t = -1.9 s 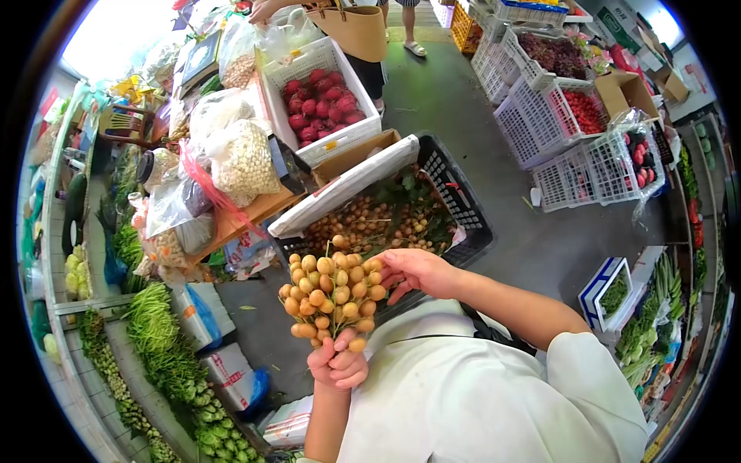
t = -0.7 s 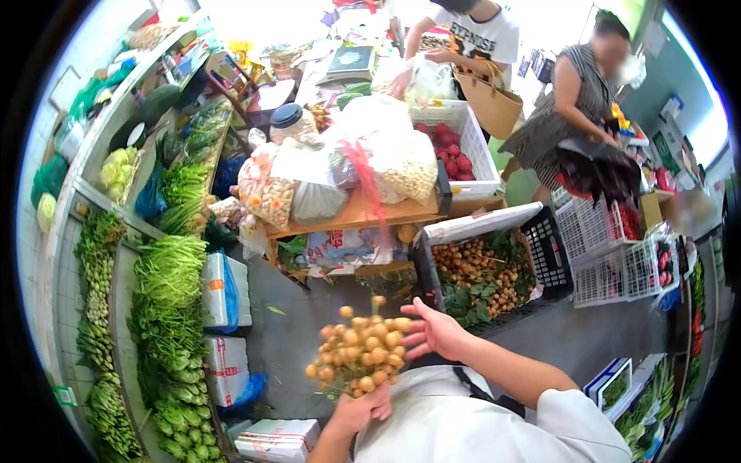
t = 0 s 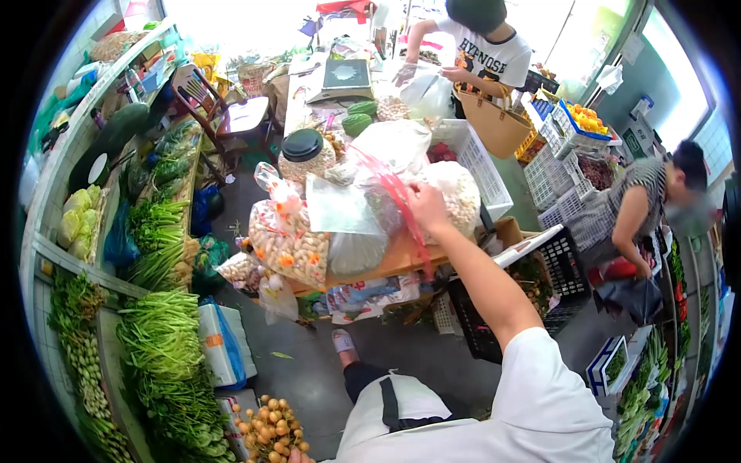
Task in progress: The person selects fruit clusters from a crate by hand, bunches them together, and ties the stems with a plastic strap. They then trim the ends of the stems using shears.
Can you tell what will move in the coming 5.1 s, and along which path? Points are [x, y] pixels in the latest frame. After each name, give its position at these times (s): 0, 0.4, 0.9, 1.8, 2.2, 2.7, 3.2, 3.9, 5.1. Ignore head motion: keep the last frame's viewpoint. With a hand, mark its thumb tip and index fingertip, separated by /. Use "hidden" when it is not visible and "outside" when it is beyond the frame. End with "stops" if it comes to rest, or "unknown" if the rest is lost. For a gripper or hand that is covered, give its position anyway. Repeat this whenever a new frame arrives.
bunch of yellow-brown fruit: [272, 429] [188, 360] [151, 256] [150, 172] [197, 95] [277, 45] [307, 55] [307, 50] [301, 58]
red plastic strap: [399, 197] [383, 147] [372, 135] [349, 72] [305, 58] [289, 59] [295, 62] [303, 77] [283, 54]
left hand: [292, 449]/outside [202, 382]/[202, 403] [154, 277]/[145, 290] [148, 186]/[141, 192] [196, 104]/[191, 108] [270, 51]/[274, 54] [294, 58]/[294, 61] [297, 54]/[296, 58] [282, 56]/[282, 61]
right hand: [407, 188]/[408, 187] [399, 154]/[406, 155] [394, 131]/[400, 134] [355, 70]/[362, 76] [313, 54]/[316, 59] [300, 54]/[300, 58] [295, 56]/[303, 59] [369, 158]/[379, 164] [284, 48]/[282, 53]

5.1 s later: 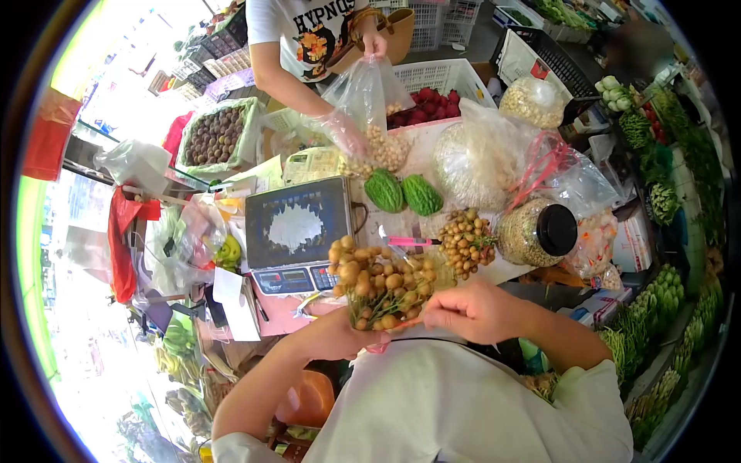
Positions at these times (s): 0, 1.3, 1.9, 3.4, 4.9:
bunch of yellow-brown fruit: [382, 286] [364, 306] [351, 335] [330, 233] [341, 259]
red plastic strap: [403, 328] [370, 334] [293, 304] [311, 284] [345, 277]
left hand: [391, 333]/[388, 331] [324, 333]/[325, 299] [266, 305]/[273, 318] [273, 238]/[272, 227] [296, 262]/[297, 253]
right hand: [432, 319]/[431, 322] [426, 320]/[441, 301] [342, 279]/[349, 259] [346, 329]/[345, 342] [402, 270]/[424, 267]

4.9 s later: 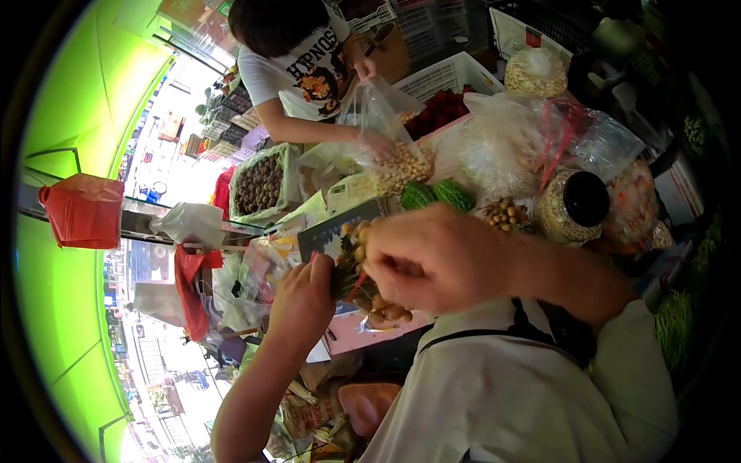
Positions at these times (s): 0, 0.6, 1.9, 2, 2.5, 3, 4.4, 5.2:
bunch of yellow-brown fruit: [365, 272] [411, 309] [432, 260] [436, 265] [418, 268] [422, 270] [432, 271] [432, 269]
red plastic strap: [357, 285] [357, 268] [425, 318] [432, 321] [419, 313] [423, 312] [446, 318] [439, 312]
left hand: [328, 280]/[326, 272] [360, 317]/[361, 301] [418, 307]/[410, 302] [423, 312]/[416, 308] [431, 316]/[418, 312] [433, 317]/[419, 311] [426, 310]/[421, 307] [437, 306]/[424, 301]
right hand: [379, 271]/[398, 265] [366, 254]/[367, 259] [448, 313]/[442, 311] [451, 319]/[445, 311] [431, 309]/[436, 302] [429, 307]/[441, 297] [565, 324]/[572, 315] [455, 321]/[462, 310]

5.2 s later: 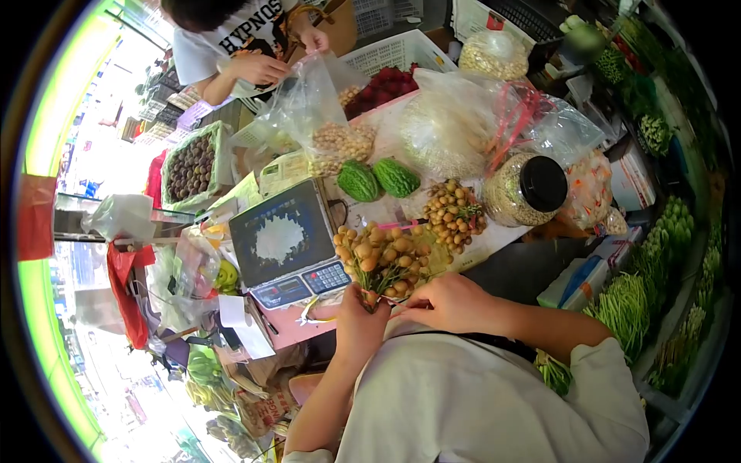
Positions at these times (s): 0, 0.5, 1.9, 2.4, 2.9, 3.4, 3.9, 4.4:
bunch of yellow-brown fruit: [380, 262] [389, 267] [402, 275] [396, 265] [400, 259] stops
red plastic strap: [388, 306] [385, 311] hidden hidden [381, 252] [381, 265] [374, 262] [374, 261]
left hand: [385, 299]/[370, 293] [383, 305]/[365, 297] [399, 277]/[389, 268] [386, 274]/[378, 276] [389, 268]/[392, 281] [392, 270]/[397, 281] [394, 258]/[405, 266] [400, 262]/[409, 268]
right hand: [407, 316]/[412, 303] [398, 314]/[422, 320] [373, 261]/[388, 266] [392, 253]/[396, 262] [406, 288]/[410, 285] [408, 258]/[411, 257] [426, 284]/[426, 279] [405, 290]/[408, 287]

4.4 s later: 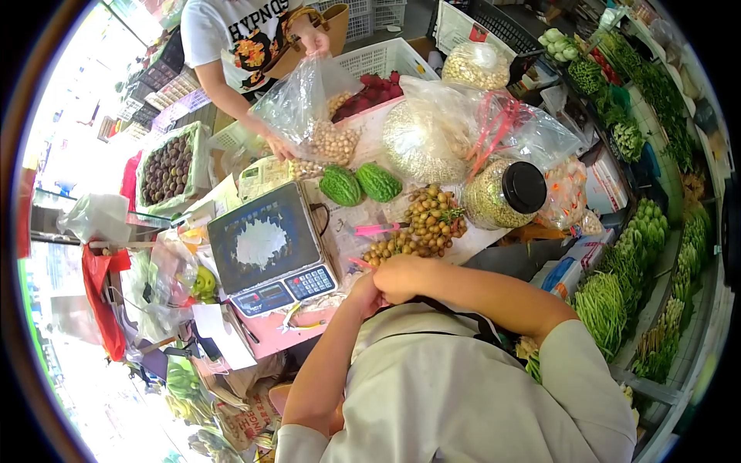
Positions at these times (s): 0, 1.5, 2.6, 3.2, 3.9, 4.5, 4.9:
red plastic strap: [360, 264] [351, 295] [355, 288] [360, 286] [360, 293] [379, 285] [368, 291]
left hand: [386, 265]/[395, 270] [371, 285]/[380, 292] [374, 287]/[378, 294] [372, 287]/[376, 289] [372, 287]/[375, 294] [371, 293]/[376, 297] [373, 287]/[379, 288]
right hand: [393, 292]/[396, 289] [384, 285]/[378, 284] [382, 290]/[382, 288] [375, 280]/[374, 277] [378, 274]/[387, 275] [398, 251]/[408, 255] [374, 290]/[383, 286]

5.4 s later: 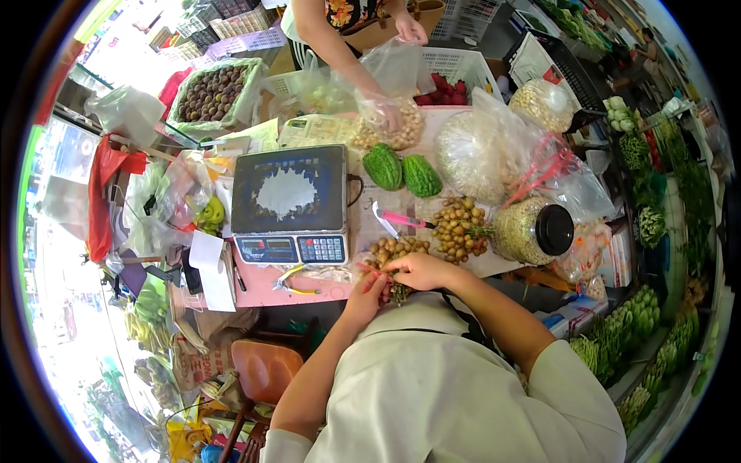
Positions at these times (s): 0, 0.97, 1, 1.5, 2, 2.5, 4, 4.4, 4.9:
bunch of yellow-brown fruit: [396, 257] [396, 257] [396, 257] [396, 257] [396, 257] [409, 265] [216, 330] [237, 305] [413, 302]
red plastic strap: [376, 271] [387, 275] [388, 276] [389, 271] [393, 273] [406, 267] [192, 351] [215, 339] [363, 320]
yellow-handled shears: [289, 282] [289, 282] [289, 282] [289, 282] [289, 282] [289, 282] [293, 283] [326, 278] [396, 385]
left hand: [383, 275]/[391, 280] [390, 278]/[392, 284] [390, 278]/[392, 284] [392, 275]/[394, 276] [386, 276]/[392, 281] [386, 286]/[386, 267] [201, 338]/[196, 339] [231, 320]/[215, 312] [389, 318]/[383, 306]
right hand: [393, 279]/[386, 273] [397, 278]/[391, 276] [397, 278]/[391, 276] [398, 273]/[400, 268] [406, 274]/[412, 270] [432, 263]/[435, 259] [303, 295]/[283, 275] [337, 287]/[338, 265] [413, 412]/[366, 400]

